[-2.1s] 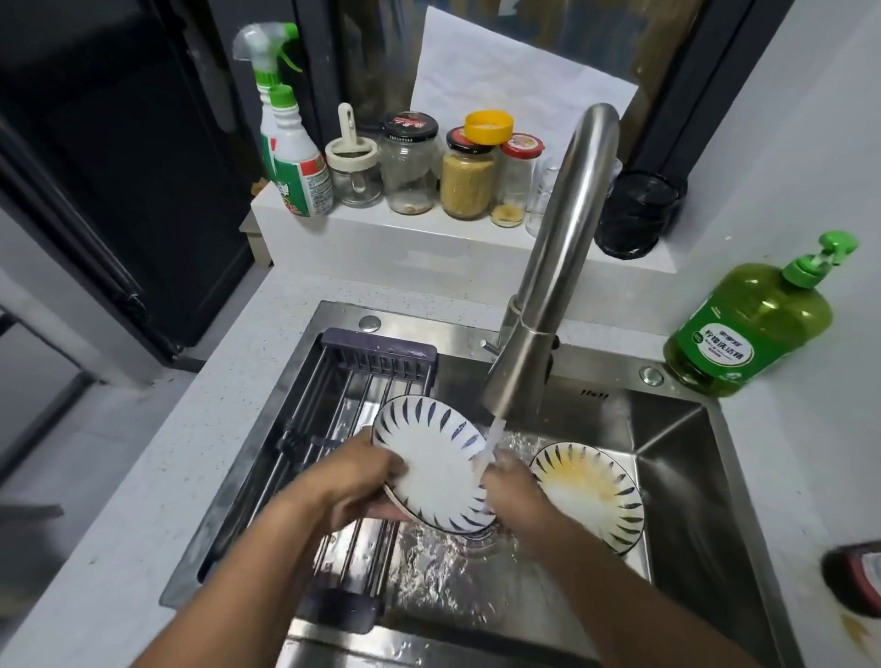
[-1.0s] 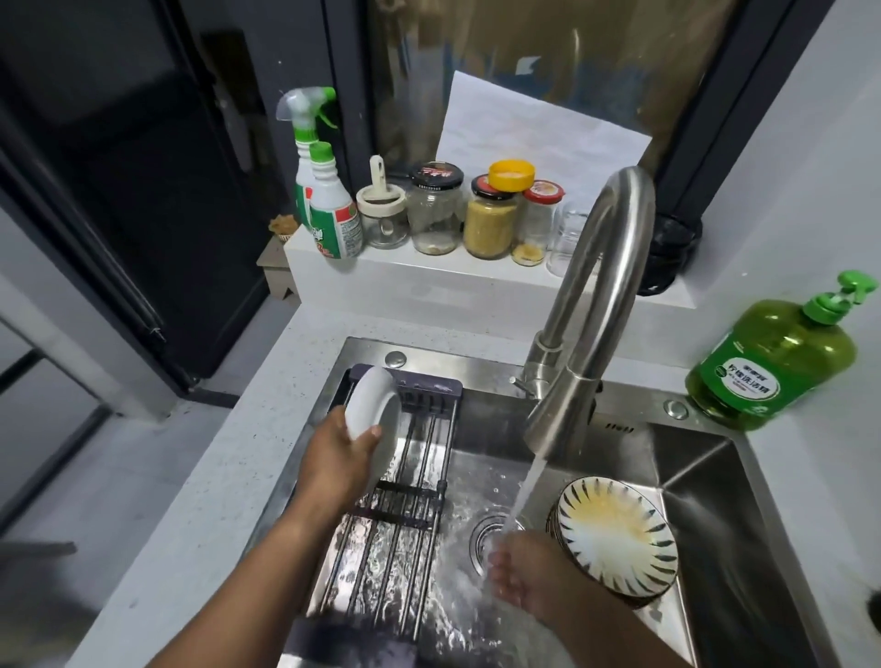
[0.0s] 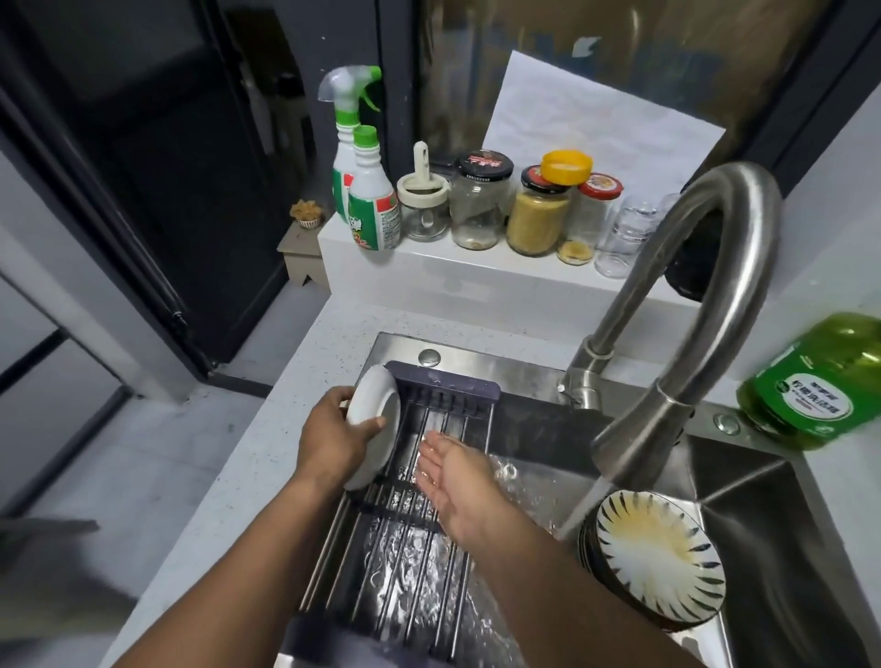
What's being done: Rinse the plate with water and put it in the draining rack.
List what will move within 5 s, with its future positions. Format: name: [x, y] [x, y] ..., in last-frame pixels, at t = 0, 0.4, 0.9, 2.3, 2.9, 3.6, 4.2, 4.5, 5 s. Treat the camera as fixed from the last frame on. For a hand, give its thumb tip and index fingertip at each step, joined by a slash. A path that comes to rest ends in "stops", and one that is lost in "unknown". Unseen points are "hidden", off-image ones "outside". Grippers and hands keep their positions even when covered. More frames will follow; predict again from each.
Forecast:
small white plate with blue-striped rim: [372, 424] [372, 410] [405, 413] [371, 431] stops
left hand: [385, 415]/[360, 391] [374, 420]/[364, 415] [395, 415]/[392, 361] [338, 426]/[341, 402] [433, 446]/[439, 405] [597, 544]/[621, 555] [603, 554]/[613, 533] [608, 548]/[609, 531] [605, 546]/[617, 520]
right hand: [432, 451]/[423, 441] [376, 431]/[360, 431] [409, 439]/[382, 443] [368, 488]/[379, 447] [443, 459]/[424, 468] [653, 572]/[654, 577] [652, 555]/[650, 542] [669, 554]/[660, 533] [701, 551]/[699, 529]

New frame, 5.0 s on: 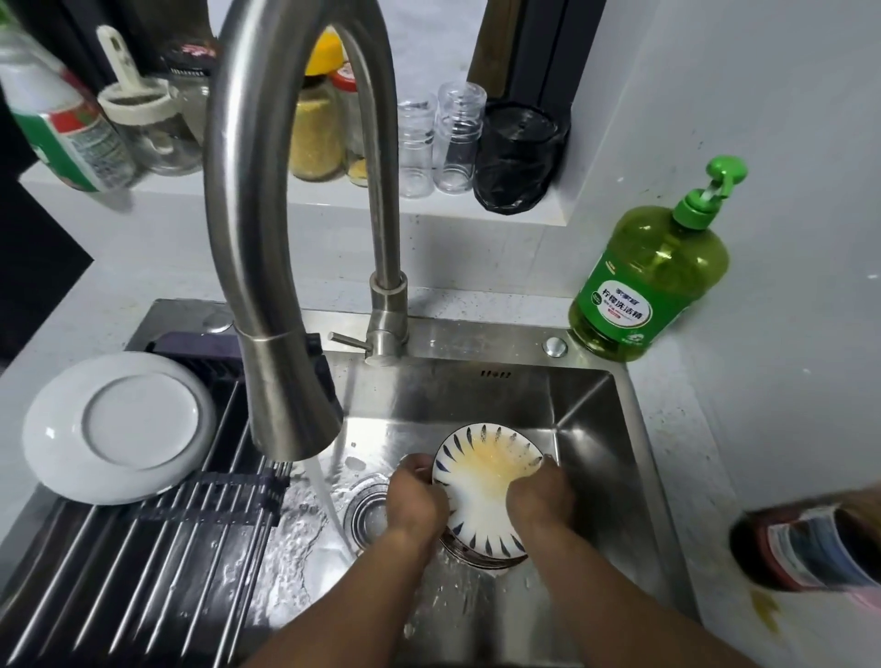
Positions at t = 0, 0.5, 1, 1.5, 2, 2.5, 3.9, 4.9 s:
small white plate with blue-striped rim: [490, 489] [405, 501] [322, 507] [325, 513] [337, 512] [311, 550] [331, 523] [351, 518]
left hand: [433, 499]/[443, 469] [343, 489]/[354, 483] [284, 573]/[273, 527] [283, 512]/[290, 475] [321, 577]/[338, 517] [303, 572]/[321, 500] [324, 457]/[301, 446] [279, 483]/[320, 498]
right hand: [533, 484]/[539, 460] [473, 494]/[466, 450] [363, 545]/[374, 535] [394, 538]/[368, 560] [372, 442]/[375, 487] [295, 422]/[316, 415] [391, 439]/[380, 477] [339, 471]/[350, 472]

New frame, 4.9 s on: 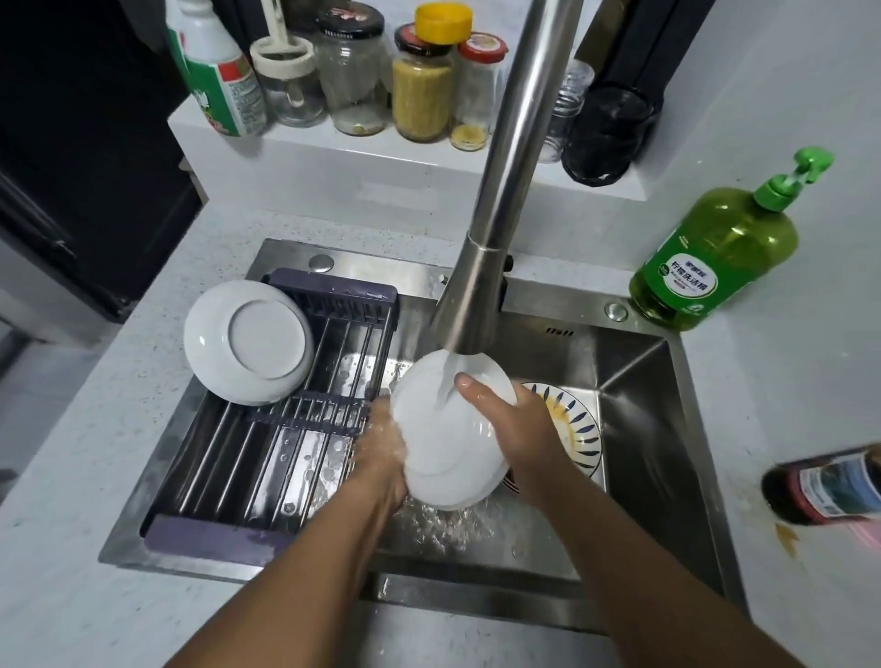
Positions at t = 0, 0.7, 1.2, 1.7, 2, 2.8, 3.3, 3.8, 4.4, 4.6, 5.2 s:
small white plate with blue-striped rim: [452, 428] [450, 421] [474, 428] [428, 416] [431, 414] [422, 404] [439, 418] [420, 403] [431, 434] [429, 427] [429, 413]
left hand: [386, 398]/[417, 415] [416, 373]/[450, 409] [403, 394]/[441, 418] [386, 388]/[370, 406] [410, 418]/[393, 414] [417, 456]/[391, 405] [379, 381]/[413, 399] [370, 353]/[401, 396] [433, 444]/[411, 407] [419, 434]/[402, 402] [382, 362]/[387, 399]
right hand: [458, 383]/[458, 388] [410, 467]/[405, 417] [410, 430]/[401, 399] [472, 430]/[480, 400] [491, 405]/[483, 415] [442, 433]/[436, 441] [400, 407]/[395, 387] [426, 438]/[433, 424] [399, 360]/[426, 356] [429, 349]/[442, 356] [510, 368]/[480, 398]

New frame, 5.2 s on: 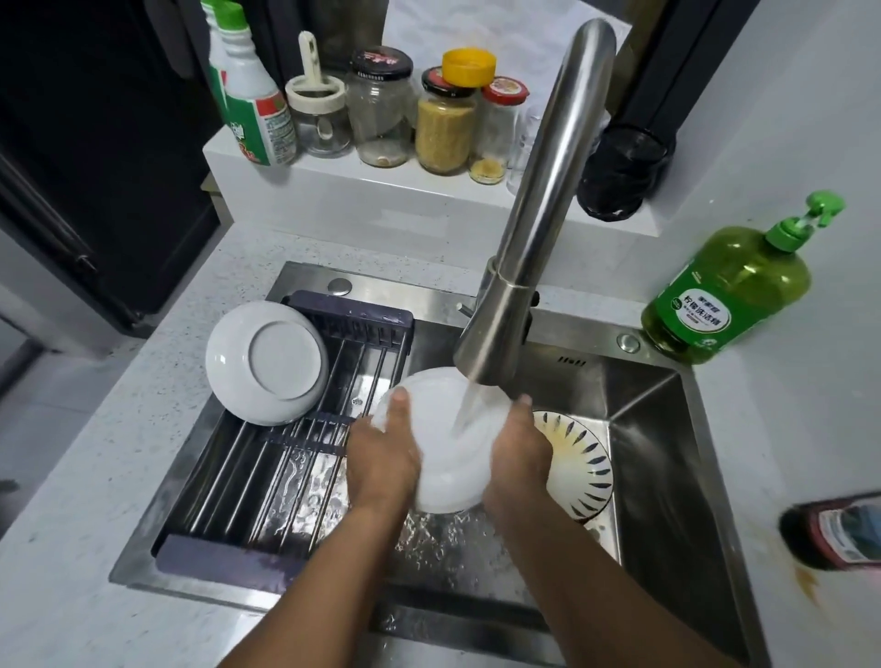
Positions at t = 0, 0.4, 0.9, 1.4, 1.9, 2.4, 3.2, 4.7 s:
small white plate with blue-striped rim: [443, 439] [443, 427] [427, 421] [413, 412] [333, 368] [291, 353] [271, 358] [268, 364]
left hand: [400, 387]/[402, 424] [470, 441]/[435, 425] [438, 422]/[416, 387] [405, 420]/[397, 394] [342, 372]/[318, 342] [289, 348]/[251, 290] [257, 365]/[219, 339] [515, 474]/[507, 468]
right hand: [525, 397]/[494, 426] [521, 427]/[483, 446] [451, 390]/[478, 384] [481, 389]/[456, 404] [350, 365]/[370, 364] [294, 360]/[299, 370] [263, 372]/[301, 371] [568, 492]/[572, 515]

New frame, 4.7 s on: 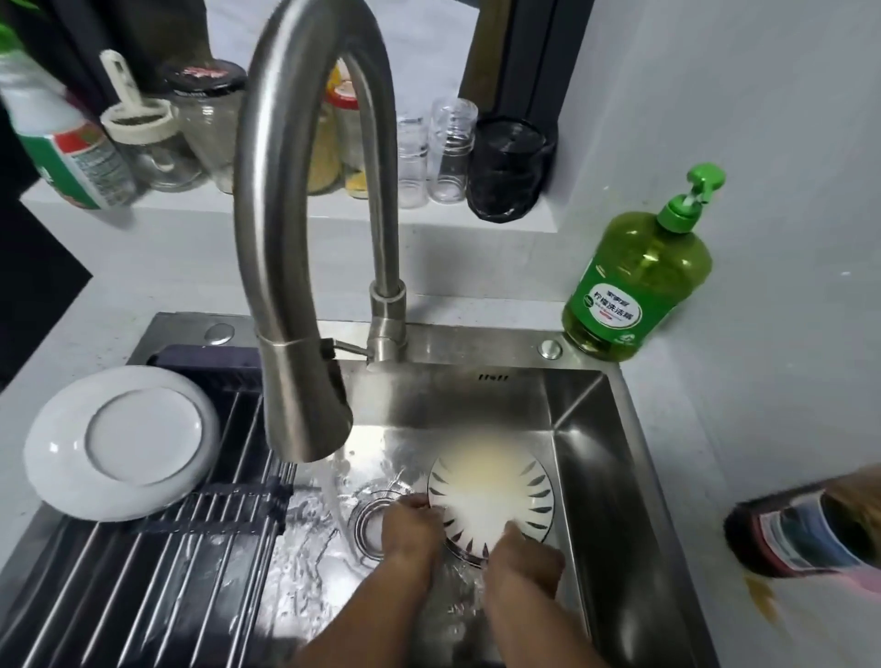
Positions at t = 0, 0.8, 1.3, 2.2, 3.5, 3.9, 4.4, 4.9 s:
small white plate with blue-striped rim: [490, 496] [493, 489] [428, 501] [367, 543] [357, 528] [343, 558] [342, 506] [345, 501]
left hand: [443, 517]/[436, 510] [444, 506]/[445, 484] [358, 531]/[367, 502] [281, 511]/[353, 527] [343, 591]/[330, 535] [345, 586]/[333, 522] [323, 543]/[305, 512] [300, 479]/[338, 483]
right hand: [503, 528]/[512, 553] [507, 503]/[500, 500] [488, 469]/[492, 474] [288, 567]/[281, 512] [346, 438]/[361, 446] [288, 462]/[313, 466] [435, 462]/[429, 472] [426, 458]/[413, 472]

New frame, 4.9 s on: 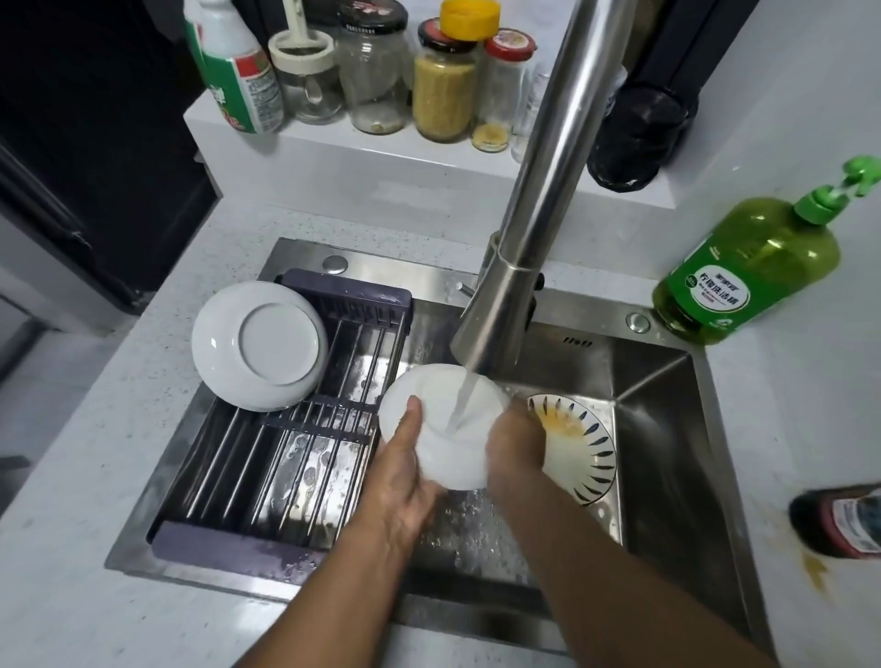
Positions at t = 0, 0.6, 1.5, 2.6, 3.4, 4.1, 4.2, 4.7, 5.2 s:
small white plate with blue-striped rim: [447, 426] [472, 433] [479, 426] [447, 426] [438, 418] [459, 428] [449, 423] [450, 424] [456, 479]
left hand: [422, 399]/[441, 410] [441, 411]/[425, 383] [408, 414]/[448, 431] [403, 412]/[395, 443] [414, 433]/[404, 415] [402, 387]/[433, 410] [389, 377]/[412, 399] [385, 358]/[423, 390] [466, 475]/[460, 443]
right hand: [521, 401]/[502, 413] [507, 394]/[505, 414] [524, 387]/[524, 407] [502, 426]/[509, 419] [489, 426]/[481, 432] [412, 437]/[388, 412] [427, 470]/[411, 435] [475, 450]/[478, 431] [393, 404]/[419, 415]

